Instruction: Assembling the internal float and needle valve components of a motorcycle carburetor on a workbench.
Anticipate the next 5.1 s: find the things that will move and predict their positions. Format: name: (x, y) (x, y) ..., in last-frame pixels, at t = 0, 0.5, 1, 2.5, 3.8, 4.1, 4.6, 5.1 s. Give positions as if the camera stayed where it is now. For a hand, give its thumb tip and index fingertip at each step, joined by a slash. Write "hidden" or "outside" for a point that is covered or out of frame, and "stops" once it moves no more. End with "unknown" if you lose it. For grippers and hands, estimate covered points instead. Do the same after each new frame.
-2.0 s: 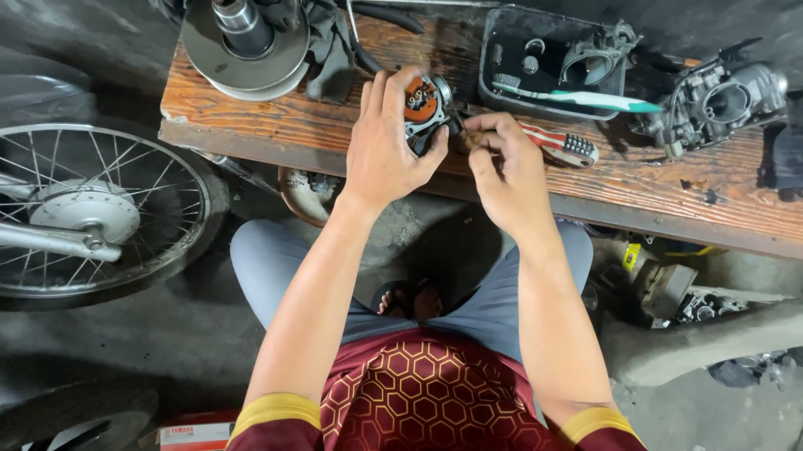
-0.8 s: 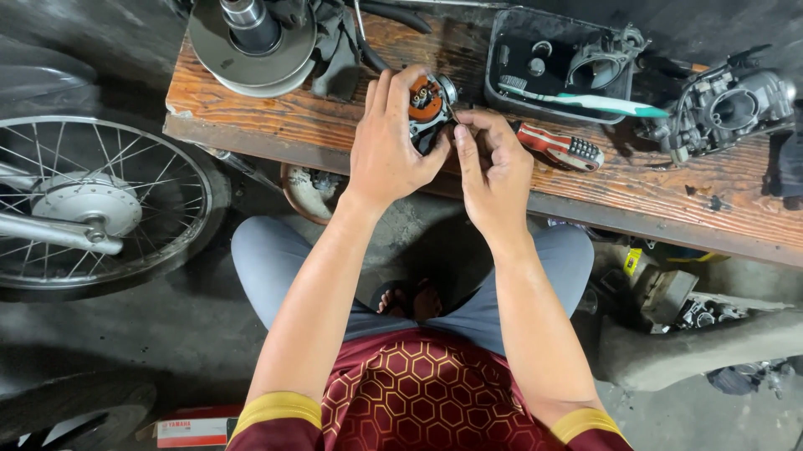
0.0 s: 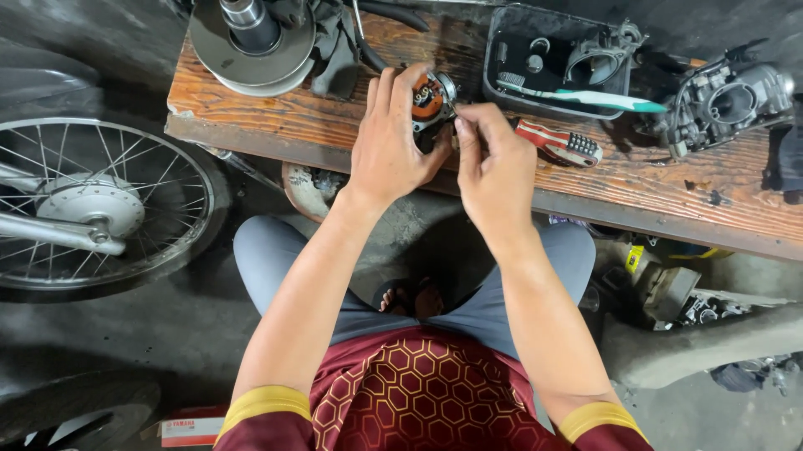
small silver carburetor body: (435, 103) (436, 104) (431, 102) (430, 91) (427, 97) (434, 104) (436, 112) (435, 121)
orange carburetor float: (425, 99) (427, 99) (422, 95) (442, 121) (440, 133) (443, 145) (446, 156) (450, 164)
thin metal float pin: (453, 113) (455, 114) (473, 115) hidden hidden hidden hidden hidden
left hand: (449, 128)/(428, 69) (449, 130)/(428, 68) (446, 122)/(424, 67) (424, 113)/(424, 99) (413, 125)/(412, 115) (412, 142)/(417, 126) (401, 145)/(430, 138) (402, 156)/(397, 153)
right hand: (463, 122)/(455, 114) (464, 125)/(460, 122) (492, 127)/(482, 111) (427, 136)/(442, 96) (421, 133)/(445, 119) (424, 147)/(460, 116) (419, 164)/(456, 129) (425, 174)/(457, 130)

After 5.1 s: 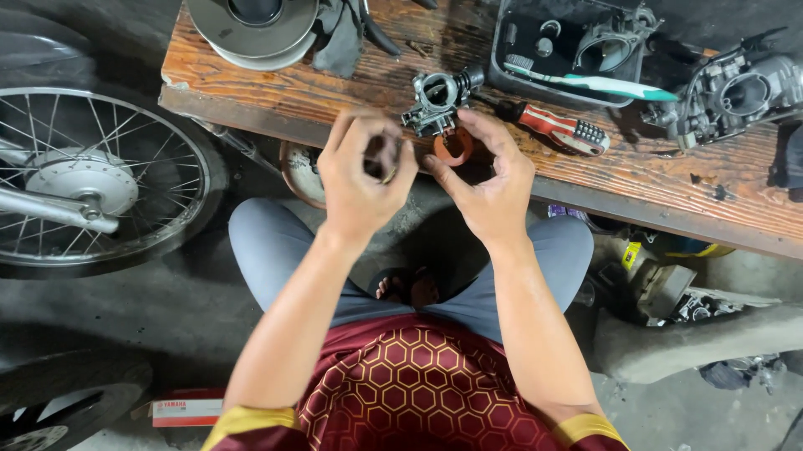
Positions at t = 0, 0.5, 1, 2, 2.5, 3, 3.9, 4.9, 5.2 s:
orange carburetor float: (452, 147) (453, 148) (437, 150) (435, 147) (432, 146) (439, 140) (426, 132) stops
left hand: (403, 137)/(398, 133) (433, 135)/(427, 137) (421, 121)/(418, 122) (419, 131)/(420, 121) (420, 130)/(417, 128) (407, 127)/(439, 64) (438, 143)/(408, 95) (443, 139)/(414, 102) (447, 141)/(421, 113)
right hand: (426, 157)/(461, 111) (428, 165)/(466, 129) (415, 169)/(457, 122) (446, 150)/(454, 134) (446, 147)/(452, 133) (437, 153)/(459, 131) (441, 36)/(441, 29) (485, 128)/(475, 122) (464, 142)/(465, 139)

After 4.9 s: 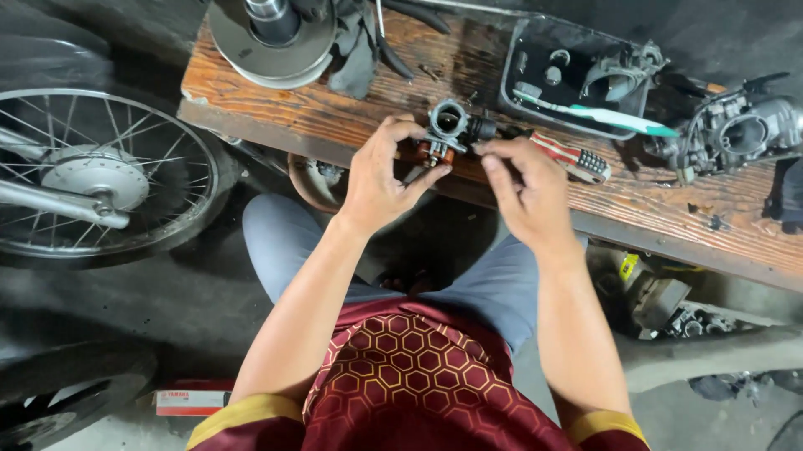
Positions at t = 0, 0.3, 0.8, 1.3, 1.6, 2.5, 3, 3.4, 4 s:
small silver carburetor body: (448, 128) (449, 127) (448, 128) (447, 128) (446, 127) (447, 132) (449, 128) (463, 119) (464, 121)
orange carburetor float: (434, 154) (436, 158) (443, 157) (442, 163) (441, 162) (446, 164) (448, 160) (464, 152) (462, 157)
thin metal float pin: hidden (462, 166) (453, 159) (451, 159) (451, 159) (454, 162) (459, 156) (474, 145) (473, 149)
left hand: (447, 167)/(421, 132) (451, 169)/(427, 142) (438, 159)/(433, 150) (432, 158)/(428, 149) (434, 158)/(427, 148) (435, 160)/(427, 151) (439, 157)/(430, 151) (456, 147)/(445, 138) (452, 154)/(444, 148)
right hand: (488, 158)/(479, 151) (467, 169)/(468, 166) (458, 162)/(459, 159) (460, 156)/(460, 158) (460, 157)/(461, 161) (460, 165)/(457, 162) (466, 159)/(464, 155) (483, 148)/(481, 145) (486, 152)/(482, 148)

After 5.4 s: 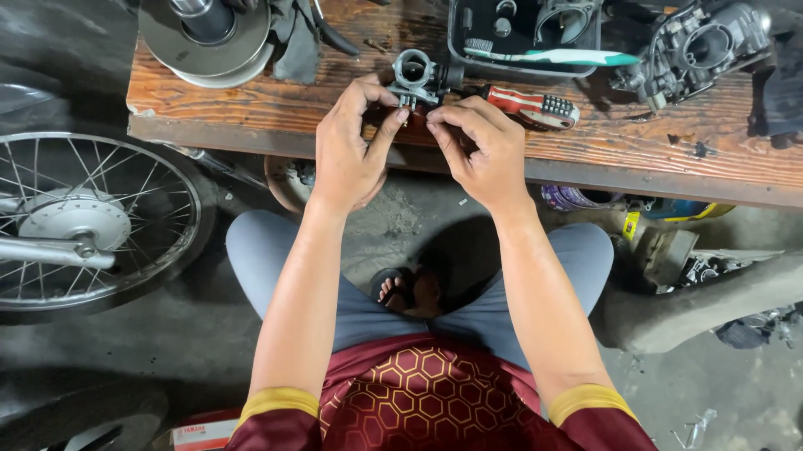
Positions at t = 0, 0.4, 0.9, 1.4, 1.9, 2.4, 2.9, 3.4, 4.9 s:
left hand: (400, 111)/(389, 105) (400, 113)/(390, 106) (402, 112)/(393, 107) (408, 113)/(397, 106) (399, 114)/(399, 105) (403, 113)/(398, 102) (401, 114)/(397, 105) (403, 111)/(400, 103) (418, 115)/(421, 71)
right hand: (432, 121)/(432, 118) (436, 117)/(439, 111) (434, 119)/(434, 113) (433, 110)/(436, 108) (433, 111)/(431, 111) (429, 109)/(428, 110) (427, 113)/(426, 116) (430, 111)/(430, 107) (453, 124)/(448, 120)

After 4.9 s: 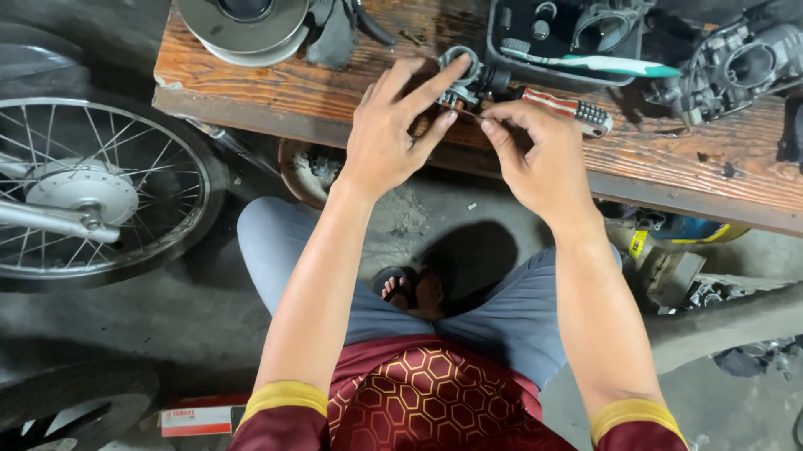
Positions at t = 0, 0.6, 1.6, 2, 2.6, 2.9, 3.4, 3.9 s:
thin metal float pin: (470, 115) (467, 116) (467, 119) (467, 116) (467, 111) (474, 115) (481, 112) (492, 113)
left hand: (453, 109)/(462, 63) (460, 120)/(465, 59) (466, 118)/(466, 62) (445, 123)/(467, 58) (463, 112)/(464, 58) (457, 122)/(455, 56) (463, 121)/(453, 56) (464, 107)/(447, 55)
right hand: (488, 122)/(482, 117) (477, 128)/(468, 144) (475, 128)/(465, 158) (461, 110)/(482, 145) (476, 119)/(479, 155) (488, 130)/(482, 123) (498, 122)/(488, 114) (527, 123)/(528, 102)

